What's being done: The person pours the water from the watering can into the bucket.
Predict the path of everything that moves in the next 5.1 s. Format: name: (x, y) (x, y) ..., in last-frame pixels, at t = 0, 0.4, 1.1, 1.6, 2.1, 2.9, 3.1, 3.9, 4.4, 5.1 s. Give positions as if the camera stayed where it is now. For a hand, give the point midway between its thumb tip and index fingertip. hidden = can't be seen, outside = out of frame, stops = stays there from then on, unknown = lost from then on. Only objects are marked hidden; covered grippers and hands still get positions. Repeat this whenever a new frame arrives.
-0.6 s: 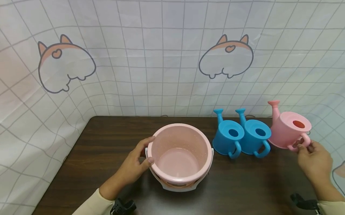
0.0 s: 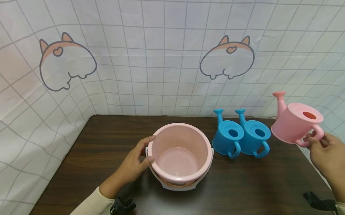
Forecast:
pink watering can: (296, 122) (294, 117) (277, 117) (267, 122) (255, 129) (243, 137) (239, 140) (231, 142) (228, 141) (225, 139)
right hand: (304, 135) (305, 129) (291, 130) (286, 133) (274, 136) (263, 140) (260, 140) (253, 141) (250, 139) (244, 130)

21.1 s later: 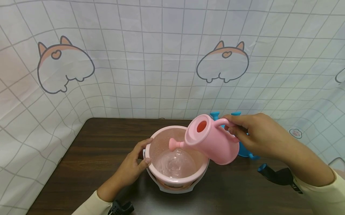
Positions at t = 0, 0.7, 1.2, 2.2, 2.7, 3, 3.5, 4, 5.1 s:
right hand: (222, 127) (221, 127) (221, 126) (220, 124) (219, 124) (218, 124) (216, 124) (214, 124) (206, 120)

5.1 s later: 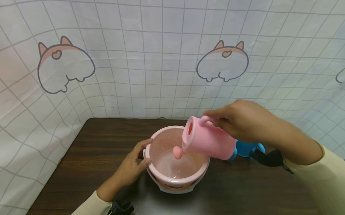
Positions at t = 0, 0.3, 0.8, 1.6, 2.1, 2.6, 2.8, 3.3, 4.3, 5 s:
pink watering can: (209, 139) (208, 138) (207, 136) (206, 137) (213, 136) (218, 137) (220, 137) (226, 142) (244, 137) (275, 124)
right hand: (206, 120) (204, 118) (200, 118) (199, 119) (211, 118) (224, 123) (229, 125) (244, 132) (265, 141) (293, 133)

